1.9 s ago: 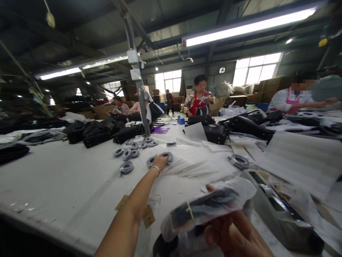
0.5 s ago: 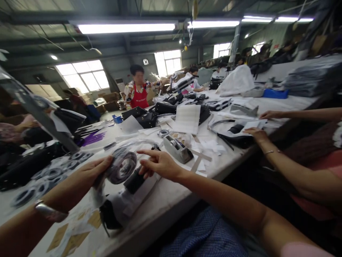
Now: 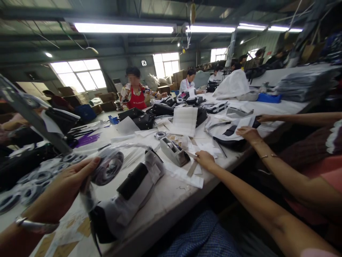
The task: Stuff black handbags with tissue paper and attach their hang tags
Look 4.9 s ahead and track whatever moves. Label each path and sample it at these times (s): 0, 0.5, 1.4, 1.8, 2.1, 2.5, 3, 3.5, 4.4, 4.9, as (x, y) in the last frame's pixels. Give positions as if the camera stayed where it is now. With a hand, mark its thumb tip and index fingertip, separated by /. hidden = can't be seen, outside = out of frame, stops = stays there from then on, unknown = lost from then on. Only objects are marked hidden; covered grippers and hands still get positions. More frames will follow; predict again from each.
black handbag wrapped in white tissue: (127, 195) (128, 196) (123, 203) (123, 205) (120, 209) (118, 207) (118, 208) (118, 208) (119, 204) (120, 204)
coiled strap in plastic wrap: (108, 166) (111, 171) (117, 164) (122, 162) (119, 163) (123, 161) (121, 162) (121, 163) (118, 162) (117, 163)
white paper strip: (192, 167) (192, 153) (117, 180) (109, 181) (104, 192) (100, 183) (98, 186) (95, 187) (78, 179) (80, 183)
left hand: (104, 158)/(107, 159) (109, 163)/(113, 164) (111, 169)/(114, 177) (113, 172)/(116, 168) (109, 172)/(115, 166) (114, 172)/(120, 171) (111, 169)/(94, 152) (115, 171)/(112, 160) (104, 174)/(103, 162) (105, 170)/(108, 162)
right hand: (196, 158)/(195, 157) (197, 154)/(198, 155) (127, 177)/(127, 177) (122, 176)/(122, 175) (116, 175)/(113, 172) (115, 168)/(116, 170) (122, 163)/(119, 166) (123, 178)/(122, 170) (109, 172)/(114, 172) (110, 175)/(114, 174)

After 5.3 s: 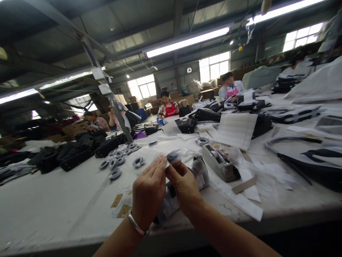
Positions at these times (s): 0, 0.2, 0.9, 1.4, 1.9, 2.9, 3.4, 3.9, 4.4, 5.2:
coiled strap in plastic wrap: (173, 157) (174, 156) (173, 158) (172, 160) (172, 161) (174, 159) (175, 159) (177, 161) stops
piece of clear tape: hidden hidden hidden hidden (224, 154) (188, 176) (168, 168) (168, 170) (170, 171) hidden
left hand: (164, 171)/(170, 158) (167, 173)/(169, 156) (169, 170)/(164, 158) (168, 169)/(162, 158) (167, 170)/(162, 159) (168, 170)/(164, 159) (167, 173)/(164, 161) (167, 177)/(166, 165) stops
right hand: (167, 165)/(169, 165) (170, 165)/(169, 164) (170, 166)/(169, 164) (220, 157)/(220, 156) (226, 153)/(226, 158) (193, 174)/(190, 175) (170, 169)/(169, 174) (170, 170)/(171, 178) (171, 174)/(169, 174) (174, 171)/(172, 170)

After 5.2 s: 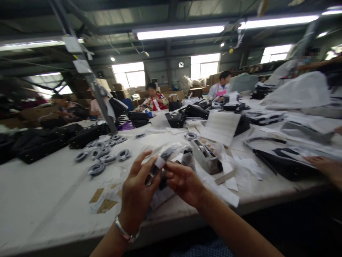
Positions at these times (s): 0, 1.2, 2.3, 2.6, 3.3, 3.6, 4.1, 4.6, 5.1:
black handbag wrapped in white tissue: (167, 186) (168, 175) stops
brown and white hang tag with string: hidden (121, 193) (134, 215) (146, 219) (168, 187) (163, 206) (174, 198) (173, 195) (173, 208)
left hand: (159, 170)/(158, 158) (119, 180)/(116, 184) (126, 184)/(132, 175) (141, 191)/(147, 183) (163, 193)/(163, 180) (168, 189)/(164, 182) (154, 180)/(164, 185) (172, 187)/(174, 193) (152, 178)/(157, 194)
right hand: (167, 164)/(164, 162) (172, 187)/(169, 176) (143, 194)/(143, 167) (152, 204)/(148, 183) (182, 182)/(175, 181) (179, 180)/(173, 173) (180, 178)/(175, 168) (185, 185)/(179, 176) (184, 193)/(178, 193)

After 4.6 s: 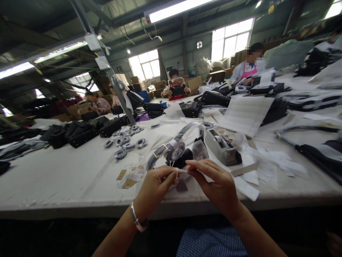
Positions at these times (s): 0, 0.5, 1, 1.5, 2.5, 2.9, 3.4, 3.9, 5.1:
brown and white hang tag with string: (181, 180) (180, 190) (164, 193) (184, 207) (165, 182) (165, 183) (166, 184) (167, 177) (139, 171)
left hand: (180, 173)/(183, 178) (160, 162)/(164, 176) (157, 159)/(162, 173) (152, 174)/(157, 181) (157, 162)/(160, 162) (155, 165)/(161, 161) (155, 160)/(156, 163) (133, 163)/(136, 167) (136, 176)/(134, 167)
right hand: (193, 172)/(187, 163) (192, 179)/(185, 178) (185, 186)/(179, 170) (173, 185)/(170, 185) (157, 163)/(156, 162) (158, 164)/(157, 162) (158, 166)/(156, 160) (167, 179)/(163, 175) (146, 169)/(147, 150)

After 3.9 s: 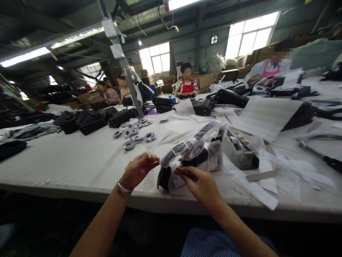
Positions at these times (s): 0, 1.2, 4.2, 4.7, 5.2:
brown and white hang tag with string: (183, 174) (156, 165) hidden hidden hidden
black handbag with gold clasp: (203, 107) (203, 107) hidden (200, 103) (205, 69)
left hand: (149, 155)/(151, 160) (152, 169)/(151, 160) unknown
right hand: (182, 176)/(179, 171) (164, 163)/(165, 143) unknown

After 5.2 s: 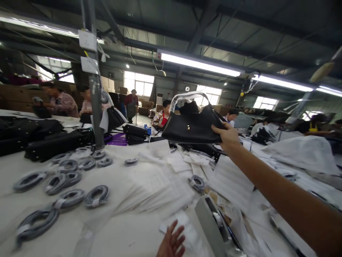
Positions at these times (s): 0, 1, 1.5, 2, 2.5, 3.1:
black handbag with gold clasp: (192, 126) outside outside outside outside outside
right hand: (211, 126)/(214, 123) outside outside outside outside outside

